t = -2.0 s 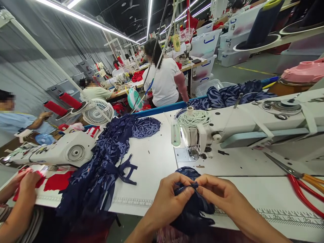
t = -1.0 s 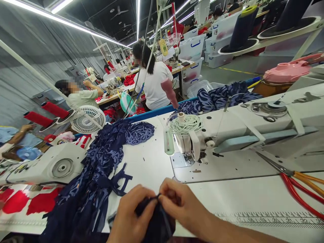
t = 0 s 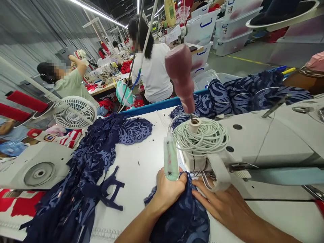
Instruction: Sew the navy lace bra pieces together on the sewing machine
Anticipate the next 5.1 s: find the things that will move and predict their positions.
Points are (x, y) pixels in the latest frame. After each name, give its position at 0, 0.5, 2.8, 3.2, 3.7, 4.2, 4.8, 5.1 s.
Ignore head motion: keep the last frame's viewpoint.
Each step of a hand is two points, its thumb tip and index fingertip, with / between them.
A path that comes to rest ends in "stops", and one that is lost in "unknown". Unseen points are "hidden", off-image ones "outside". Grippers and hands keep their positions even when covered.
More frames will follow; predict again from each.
navy lace bra piece: (182, 213) (183, 214) (181, 210) (183, 209) (181, 205) outside outside outside
left hand: (183, 175)/(184, 177) (182, 175)/(184, 176) (182, 171)/(181, 171) (182, 170)/(183, 169) (180, 166)/(180, 167) (173, 194)/(170, 197) (189, 231)/(208, 231) outside/(204, 223)

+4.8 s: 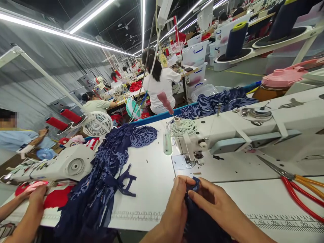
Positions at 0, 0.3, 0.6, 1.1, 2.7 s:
navy lace bra piece: (197, 215) (201, 215) (202, 201) (198, 205) (196, 203)
left hand: (178, 175)/(192, 184) (195, 200)/(192, 184) (195, 197)/(197, 196) (194, 197)/(194, 196) (194, 196)/(189, 198)
right hand: (190, 191)/(193, 194) (205, 198)/(207, 199) (209, 198)/(206, 195) (197, 190)/(200, 196) (194, 193)/(196, 199)

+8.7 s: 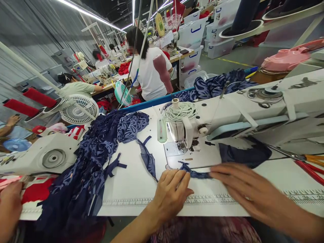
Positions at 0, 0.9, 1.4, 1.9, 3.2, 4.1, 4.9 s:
left hand: (193, 191)/(190, 177) (205, 205)/(199, 184) (202, 198)/(195, 178) (198, 194)/(194, 176) (196, 191)/(194, 175) (181, 179)/(185, 181) (190, 176)/(188, 183)

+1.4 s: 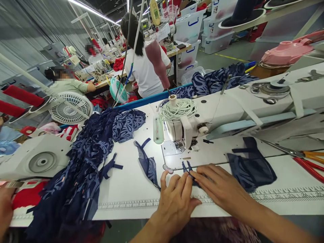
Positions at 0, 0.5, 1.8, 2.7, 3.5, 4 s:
navy lace bra piece: (189, 173) (188, 169) (188, 170) (186, 176) (187, 176) (189, 180)
left hand: (201, 198)/(193, 177) (196, 193)/(192, 175) (194, 191)/(192, 174) (178, 178)/(183, 180) (188, 177)/(186, 184) (191, 180)/(188, 187)
right hand: (202, 180)/(191, 174) (201, 178)/(191, 172) (200, 176)/(190, 170) (204, 183)/(191, 177) (190, 176)/(185, 165) (192, 180)/(184, 171)

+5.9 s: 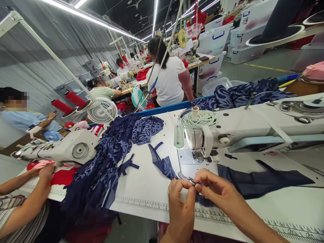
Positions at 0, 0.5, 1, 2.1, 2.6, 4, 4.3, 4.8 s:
navy lace bra piece: (196, 190) (198, 193) (200, 195) (206, 199) (207, 197) (210, 201) (197, 187) (201, 180)
scissors with red and orange handles: (316, 171) (316, 171) (316, 171) (316, 171) hidden hidden hidden outside
left hand: (193, 185)/(193, 191) (192, 188)/(194, 193) (193, 191)/(195, 196) (194, 186)/(194, 193) (197, 185)/(195, 192) (187, 183)/(188, 189) (174, 176)/(176, 179) (180, 188)/(176, 172)
right hand: (195, 182)/(196, 185) (197, 182)/(197, 185) (198, 181)/(204, 181) unknown

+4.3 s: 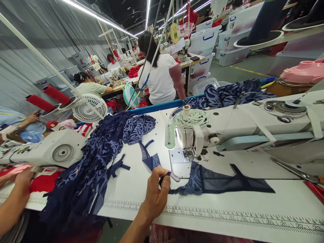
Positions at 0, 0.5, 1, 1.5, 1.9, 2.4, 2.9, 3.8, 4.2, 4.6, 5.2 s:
navy lace bra piece: (187, 186) (191, 179) (192, 173) (193, 176) (195, 180) (196, 183) (196, 181) (199, 175) (208, 174) (210, 173) (196, 178)
left hand: (165, 177)/(167, 180) (171, 187)/(168, 171) (204, 203)/(196, 175) (198, 198)/(193, 177) (200, 203)/(196, 185) (202, 205)/(197, 186) (200, 203)/(197, 186) (156, 197)/(159, 189) (151, 186)/(158, 175) (170, 177)/(169, 167) (190, 180)/(183, 161)

